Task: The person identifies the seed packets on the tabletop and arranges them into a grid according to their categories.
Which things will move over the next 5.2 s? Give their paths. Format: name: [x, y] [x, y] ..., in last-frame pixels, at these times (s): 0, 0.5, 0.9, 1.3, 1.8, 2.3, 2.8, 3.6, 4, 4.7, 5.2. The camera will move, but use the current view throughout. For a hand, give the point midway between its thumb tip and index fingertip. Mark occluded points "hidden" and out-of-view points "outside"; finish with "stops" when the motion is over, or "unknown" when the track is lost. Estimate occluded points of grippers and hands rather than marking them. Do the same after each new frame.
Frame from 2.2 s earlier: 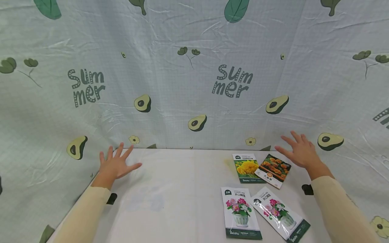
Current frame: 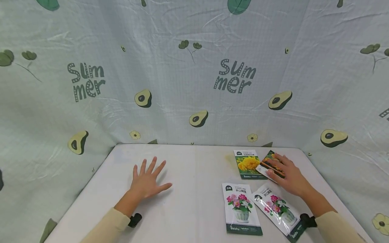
right hand: [265, 167] [260, 173] [258, 179] [258, 183] [255, 189] [255, 197] [257, 202] stops

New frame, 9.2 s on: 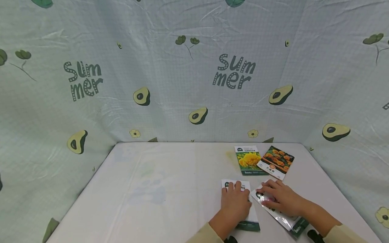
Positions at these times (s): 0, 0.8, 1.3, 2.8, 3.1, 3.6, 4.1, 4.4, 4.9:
white seed packet with pink flowers: [239, 204] [237, 205] [234, 206] [225, 207] [223, 208] [219, 208] [216, 208] [214, 209] [210, 209]
left hand: [249, 200] [246, 200] [244, 201] [235, 203] [233, 204] [228, 205] [225, 205] [223, 205] [219, 205]

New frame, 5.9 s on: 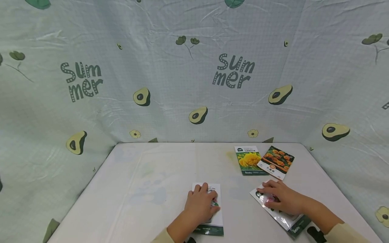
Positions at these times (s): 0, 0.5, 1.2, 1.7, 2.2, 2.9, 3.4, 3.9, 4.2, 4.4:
white seed packet with pink flowers: [206, 208] [206, 208] [205, 208] [203, 207] [200, 208] [193, 208] [190, 208] stops
left hand: [216, 204] [215, 204] [214, 204] [212, 204] [209, 204] [203, 204] [200, 204] stops

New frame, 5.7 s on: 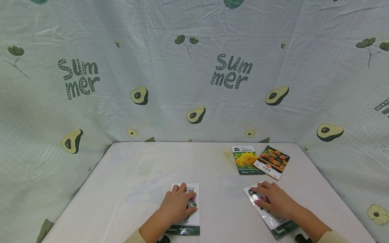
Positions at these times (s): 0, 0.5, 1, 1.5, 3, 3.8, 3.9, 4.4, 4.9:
white seed packet with pink flowers: [269, 208] [266, 209] [263, 209] [260, 209] [248, 208] [248, 208] [246, 208] [244, 208] [241, 208]
right hand: [249, 197] [247, 197] [243, 198] [241, 197] [232, 195] [232, 195] [231, 195] [229, 195] [225, 195]

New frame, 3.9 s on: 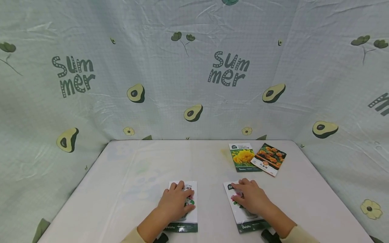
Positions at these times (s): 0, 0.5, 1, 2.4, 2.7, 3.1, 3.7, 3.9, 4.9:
white seed packet with pink flowers: [244, 205] [241, 205] [238, 205] [231, 204] [229, 204] [227, 204] [225, 204] stops
right hand: [229, 192] [226, 193] [223, 192] [216, 191] [215, 191] [213, 191] [211, 191] stops

